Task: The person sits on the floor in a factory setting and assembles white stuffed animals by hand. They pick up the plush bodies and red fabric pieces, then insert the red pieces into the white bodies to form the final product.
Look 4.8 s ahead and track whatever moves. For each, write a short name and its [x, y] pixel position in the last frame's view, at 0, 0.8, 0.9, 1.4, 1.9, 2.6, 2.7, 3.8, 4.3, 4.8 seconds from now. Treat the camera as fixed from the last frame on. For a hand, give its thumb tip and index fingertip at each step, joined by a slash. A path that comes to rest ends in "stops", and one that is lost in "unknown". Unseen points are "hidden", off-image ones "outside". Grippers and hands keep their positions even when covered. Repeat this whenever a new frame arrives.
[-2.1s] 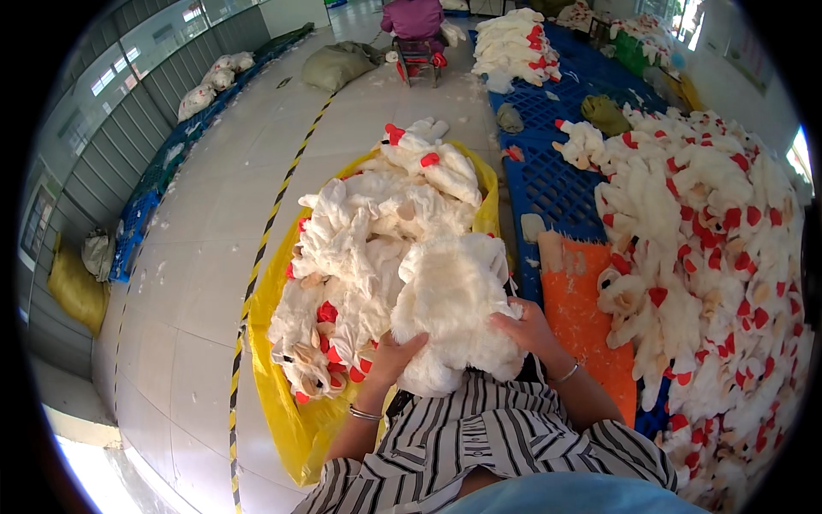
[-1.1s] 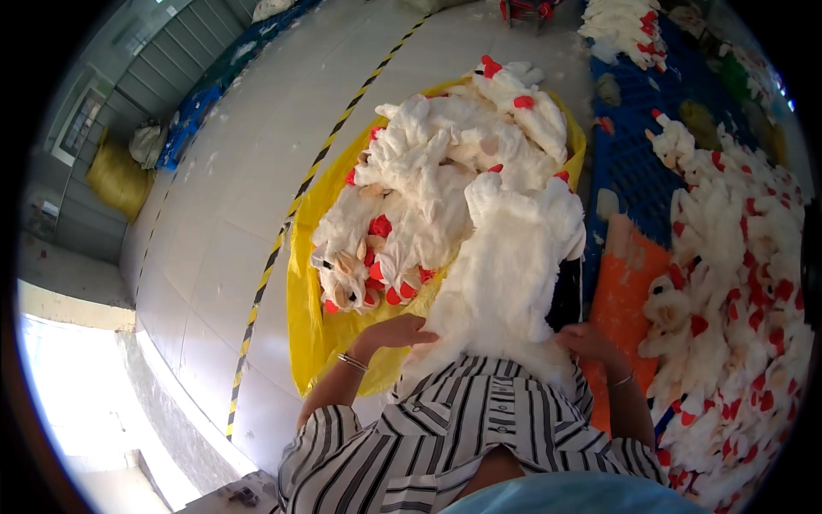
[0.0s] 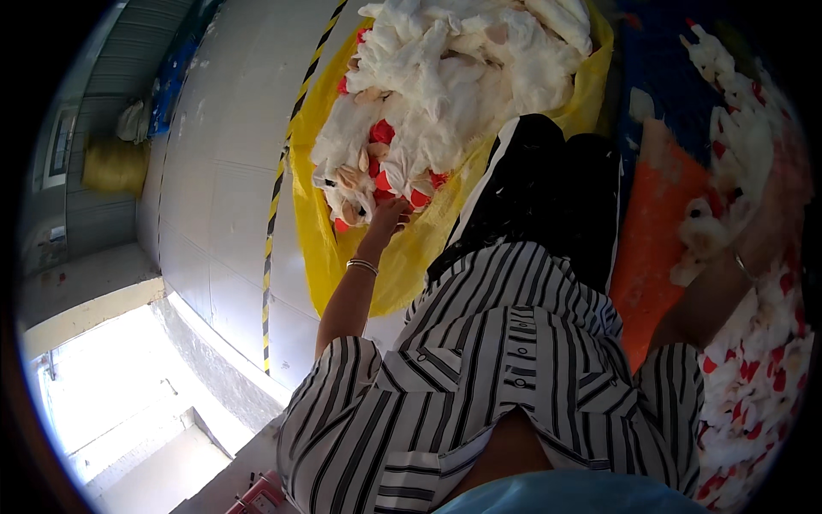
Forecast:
white plush lamb skin with red feet: [405, 45] [405, 45] [405, 45] [405, 45] [405, 45] [429, 18] [449, 22] [443, 79] [560, 15] [523, 210]
white plush lamb skin with red feet: hidden hidden hidden [449, 91] [454, 106] [461, 121] [462, 121] [483, 108] [536, 173] [616, 319]
left hand: [405, 202]/[409, 205] [413, 141]/[396, 138] [414, 137]/[397, 134] [427, 85]/[426, 96] [502, 177]/[491, 177] [442, 46]/[430, 40] [452, 54]/[443, 44] [458, 116]/[463, 114] [635, 164]/[635, 110] [527, 292]/[538, 270]

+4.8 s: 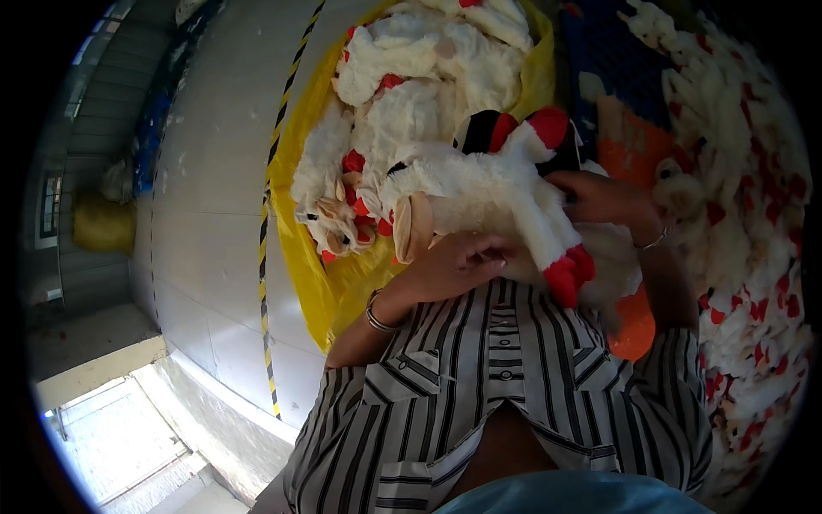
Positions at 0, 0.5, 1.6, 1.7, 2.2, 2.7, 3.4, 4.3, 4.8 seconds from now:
white plush lamb skin with red feet: [482, 193] [512, 165] [466, 180] [458, 177] [466, 178] [468, 187] [485, 157] [477, 171] [484, 165]
white plush lamb skin with red feet: [584, 263] [523, 266] [509, 263] stops
left hand: [501, 269]/[510, 249] [499, 240]/[503, 224] [363, 152]/[388, 124] [353, 144]/[376, 115] [334, 114]/[377, 123] [348, 106]/[393, 108] [233, 112]/[253, 100] [389, 131]/[389, 121] [456, 85]/[464, 108]
right hand: [558, 221]/[541, 188] [552, 121]/[538, 116] [528, 226]/[523, 192] [547, 196]/[545, 158] [514, 126]/[503, 124] [471, 177]/[452, 129] [660, 65]/[658, 35] [582, 82]/[574, 83] [510, 126]/[507, 120]

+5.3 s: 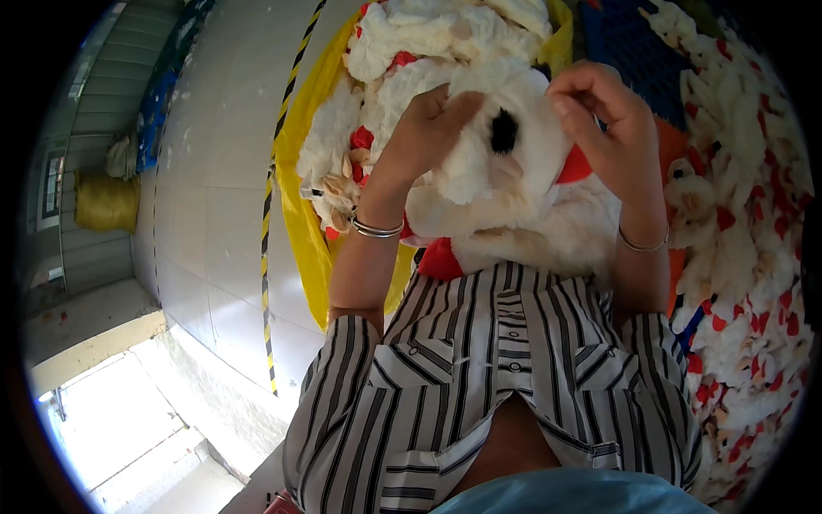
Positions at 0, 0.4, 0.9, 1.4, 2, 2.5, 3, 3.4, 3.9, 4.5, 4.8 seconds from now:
white plush lamb skin with red feet: [501, 148] [500, 144] [504, 130] [533, 109] [533, 143] [556, 163] [569, 162] [571, 176] [564, 169] [568, 176] [572, 193]
left hand: [478, 97]/[484, 108] [453, 70]/[471, 93] [449, 38]/[471, 55] [458, 52]/[460, 68] [465, 145]/[461, 126] [510, 106]/[509, 103] [532, 107]/[543, 97] [542, 114]/[548, 80] [529, 131]/[527, 118] [504, 111]/[495, 113] [528, 140]/[527, 133]
right hand: [548, 103]/[554, 99] [630, 67]/[604, 96] [576, 136]/[557, 154] [610, 80]/[585, 78] [563, 161]/[559, 136] [555, 122]/[554, 85] [594, 77]/[582, 71] [572, 104]/[557, 92] [554, 114]/[548, 108] [566, 125]/[605, 113] [553, 146]/[547, 101]

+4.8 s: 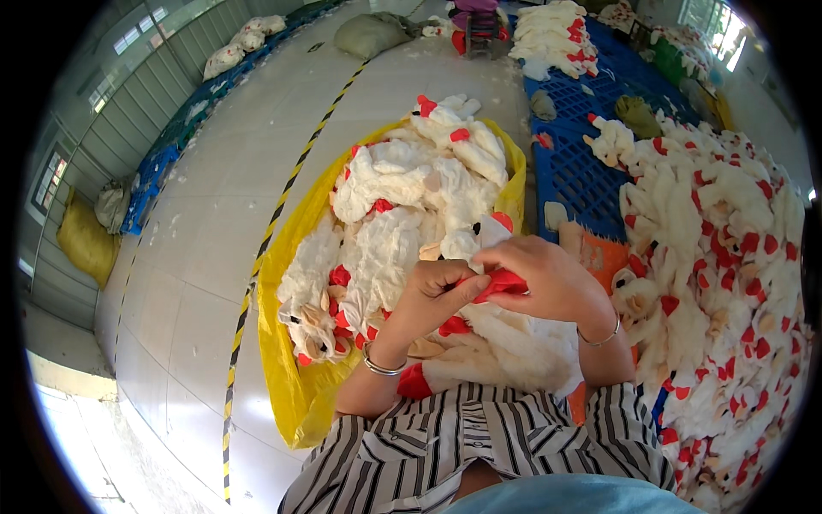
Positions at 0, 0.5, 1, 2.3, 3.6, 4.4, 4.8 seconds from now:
white plush lamb skin with red feet: [511, 319] [522, 290] [504, 323] [453, 274] hidden hidden hidden
white plush lamb skin with red feet: [456, 347] [456, 347] [456, 347] [456, 347] [463, 298] [476, 296] [480, 299]
left hand: [480, 286]/[479, 280] [406, 295]/[404, 279] [451, 275]/[457, 252] [304, 221]/[313, 199] [378, 258]/[385, 247] [438, 277]/[442, 280] [399, 268]/[414, 252]
right hand: [497, 288]/[492, 258] [634, 214]/[625, 209] [479, 284]/[484, 265] [576, 235]/[579, 236] [476, 286]/[469, 276] [477, 315]/[477, 276] [495, 270]/[476, 276]

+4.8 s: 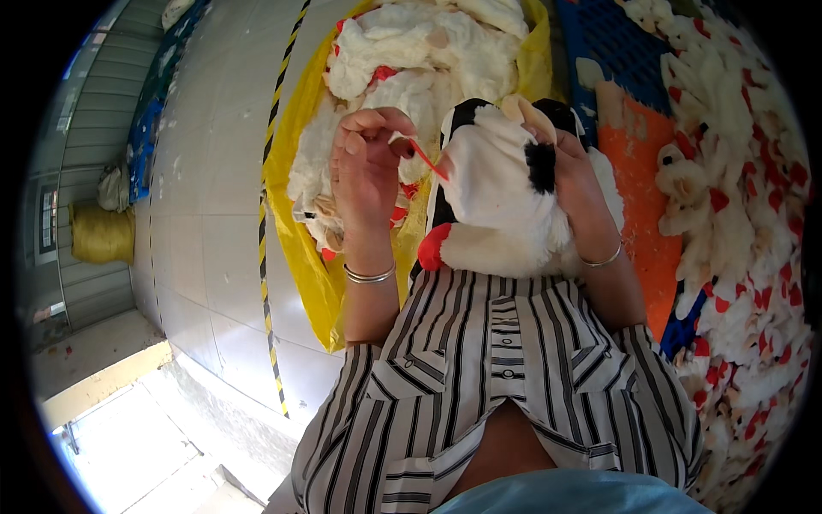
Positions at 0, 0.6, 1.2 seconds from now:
white plush lamb skin with red feet: [507, 180] [475, 240] [476, 203]
left hand: [384, 142]/[405, 116] [343, 210]/[388, 110] [303, 140]/[310, 140]
right hand: [526, 131]/[501, 140] [544, 97]/[521, 90] [639, 85]/[616, 67]

